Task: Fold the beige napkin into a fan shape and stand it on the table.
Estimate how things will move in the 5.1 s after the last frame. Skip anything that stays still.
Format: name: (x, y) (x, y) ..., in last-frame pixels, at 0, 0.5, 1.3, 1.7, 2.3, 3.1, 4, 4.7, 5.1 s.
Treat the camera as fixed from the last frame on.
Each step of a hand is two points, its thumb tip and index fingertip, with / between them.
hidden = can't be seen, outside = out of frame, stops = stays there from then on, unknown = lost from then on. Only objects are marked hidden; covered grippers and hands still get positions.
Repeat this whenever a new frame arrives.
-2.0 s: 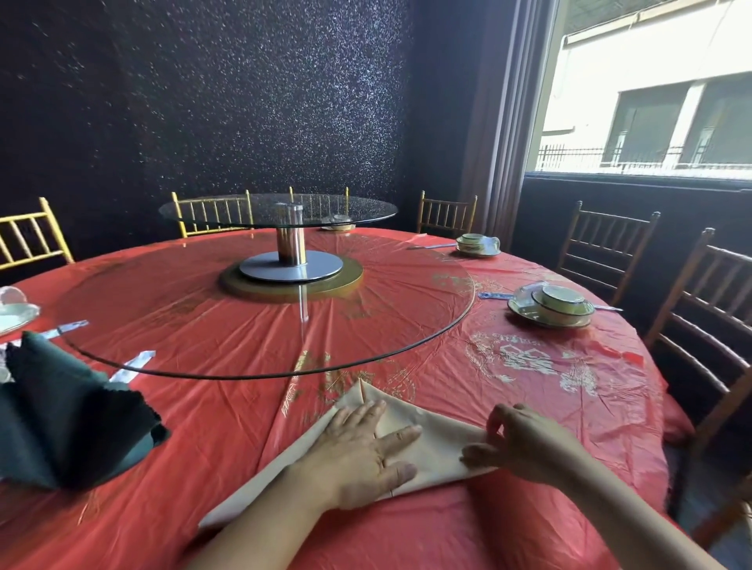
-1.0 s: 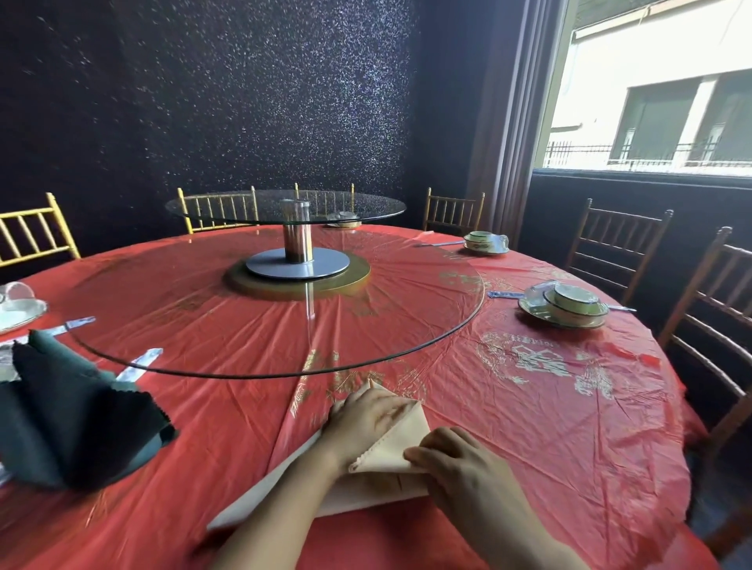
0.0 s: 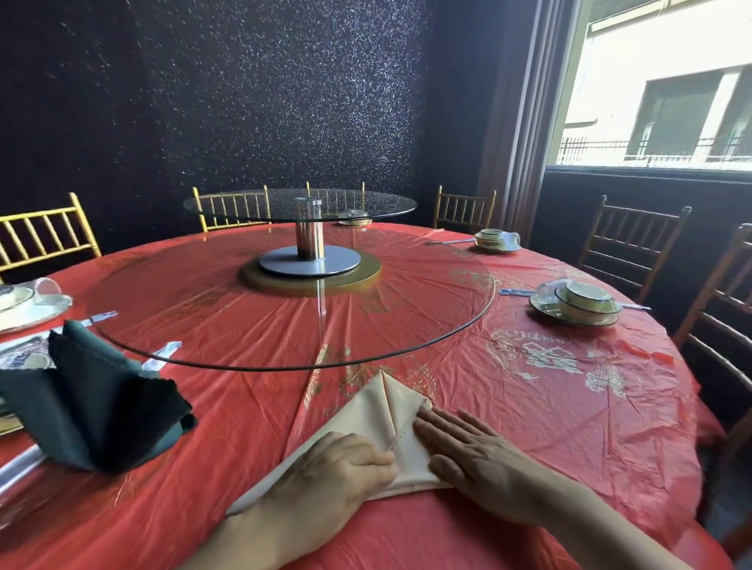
beige cloth napkin: (388, 435) (378, 432) (369, 439) (366, 438) (368, 442) (369, 448) (402, 449) (399, 441) (403, 438)
left hand: (383, 487)/(401, 485) (391, 489)/(403, 467) (384, 548)/(412, 470) (376, 493)/(376, 419) (381, 568)/(409, 483) (320, 475)/(282, 460) (436, 426)/(423, 400) (392, 480)/(402, 468) (410, 450)/(393, 426)
right hand: (442, 460)/(406, 408) (419, 458)/(394, 402) (431, 453)/(424, 380) (397, 454)/(389, 387) (387, 474)/(381, 465) (368, 518)/(353, 487) (390, 449)/(378, 448) (422, 449)/(426, 439) (424, 457)/(431, 454)

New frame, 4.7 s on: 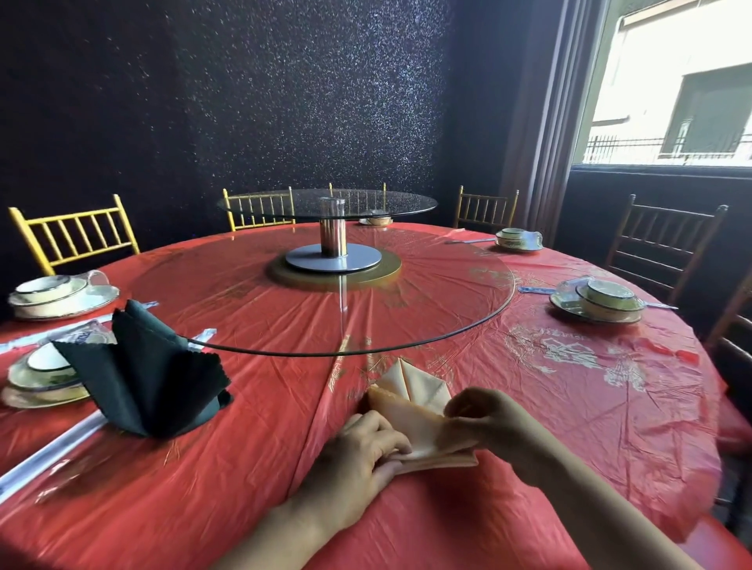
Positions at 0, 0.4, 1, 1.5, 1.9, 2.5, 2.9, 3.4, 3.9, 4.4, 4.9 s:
left hand: (410, 456)/(419, 445) (428, 427)/(412, 408) (412, 446)/(401, 395) (413, 451)/(393, 393) (432, 437)/(458, 411) (411, 439)/(410, 424) (404, 435)/(413, 421) (431, 431)/(430, 408) (435, 415)/(449, 416) (454, 437)/(450, 449) (466, 475)/(447, 444)
right hand: (439, 430)/(443, 421) (441, 438)/(448, 435) (442, 440)/(448, 426) (467, 448)/(455, 429) (452, 438)/(457, 438) (434, 415)/(417, 407) (442, 424)/(431, 424) (446, 428)/(444, 429) (451, 406)/(447, 409) (446, 399)/(435, 396) (446, 402)/(440, 398)

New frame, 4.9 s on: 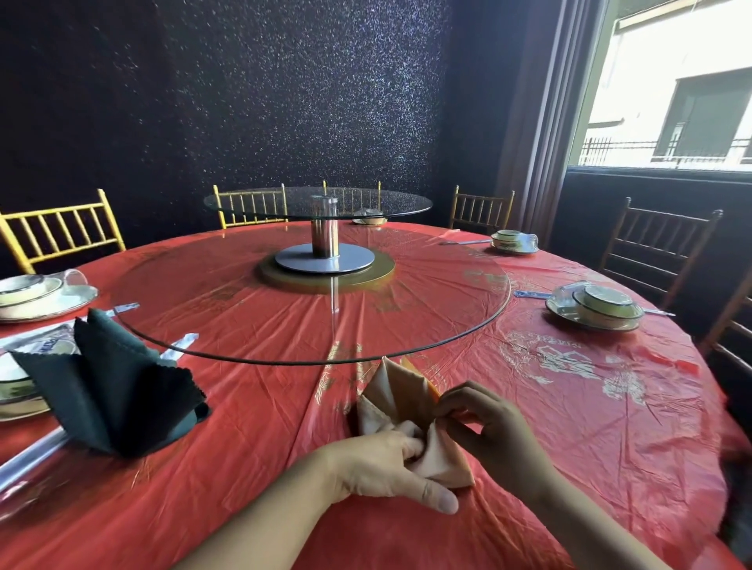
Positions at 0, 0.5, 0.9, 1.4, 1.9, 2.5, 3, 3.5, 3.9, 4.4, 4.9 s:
beige cloth napkin: (411, 423) (407, 422) (407, 428) (404, 432) (405, 432) (407, 429) (402, 423) (398, 423) (399, 429) (426, 421) (475, 364)
left hand: (459, 500)/(439, 462) (463, 480)/(429, 425) (448, 457)/(431, 454) (414, 463)/(378, 479) (406, 491)/(393, 469) (388, 485)/(377, 486) (418, 460)/(418, 408) (427, 462)/(381, 395) (372, 426)/(350, 398) (410, 405)/(437, 413) (444, 404)/(438, 386)
right hand: (438, 418)/(432, 414) (462, 464)/(452, 452) (453, 477)/(442, 461) (440, 474)/(442, 467) (431, 477)/(456, 486) (437, 481)/(458, 494) (424, 446)/(428, 451) (424, 463)/(412, 394) (416, 447)/(422, 426) (454, 407)/(431, 448) (517, 416)/(482, 382)

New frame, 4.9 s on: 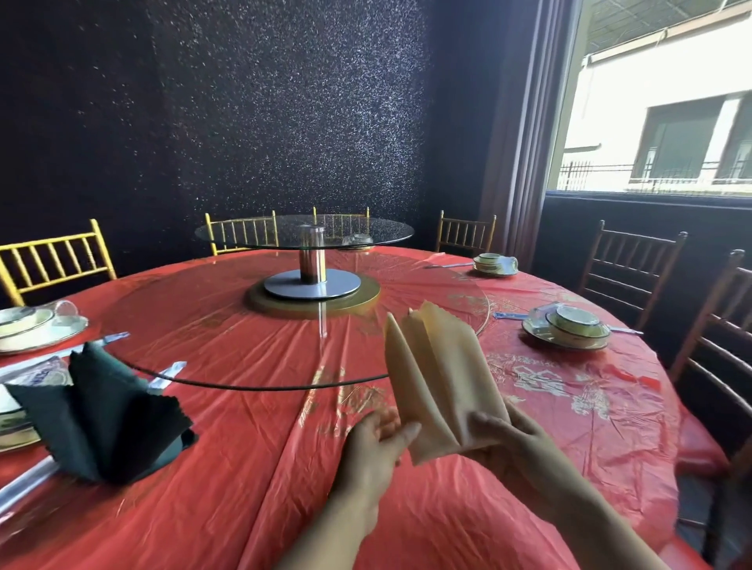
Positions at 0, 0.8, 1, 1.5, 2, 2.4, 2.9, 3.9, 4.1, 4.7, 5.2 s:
beige cloth napkin: (444, 385) (508, 343) (508, 340) (521, 330) (518, 343) (519, 347) (518, 344) (532, 348) (523, 346) stops
left hand: (417, 424)/(413, 407) (482, 370)/(481, 359) (482, 366)/(478, 353) (536, 333)/(488, 302) (502, 339)/(498, 329) (475, 362)/(476, 352) (540, 377)/(508, 358) (512, 369)/(517, 370) (509, 367)/(516, 365) (507, 367)/(516, 366) (504, 374)/(509, 368)
right hand: (476, 433)/(451, 402) (511, 343)/(513, 342) (522, 328)/(514, 344) (542, 317)/(515, 338) (545, 328)/(528, 346) (544, 333)/(541, 346) (538, 328)/(531, 342) (555, 352)/(552, 353) (538, 347)/(548, 351) (538, 348)/(540, 350) (547, 346)/(549, 349)

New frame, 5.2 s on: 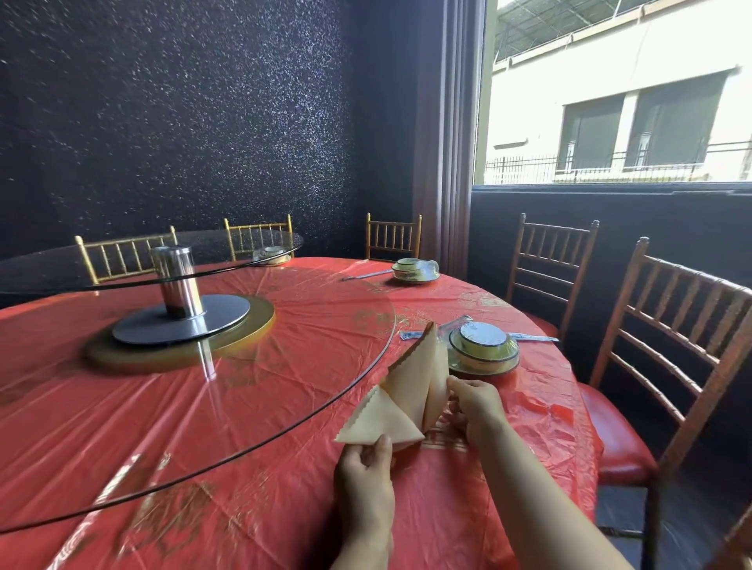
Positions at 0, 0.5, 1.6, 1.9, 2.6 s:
left hand: (383, 435)/(386, 429) (387, 430)/(392, 427) (369, 432)/(357, 426) (366, 440)/(356, 430) (352, 426)/(341, 446)

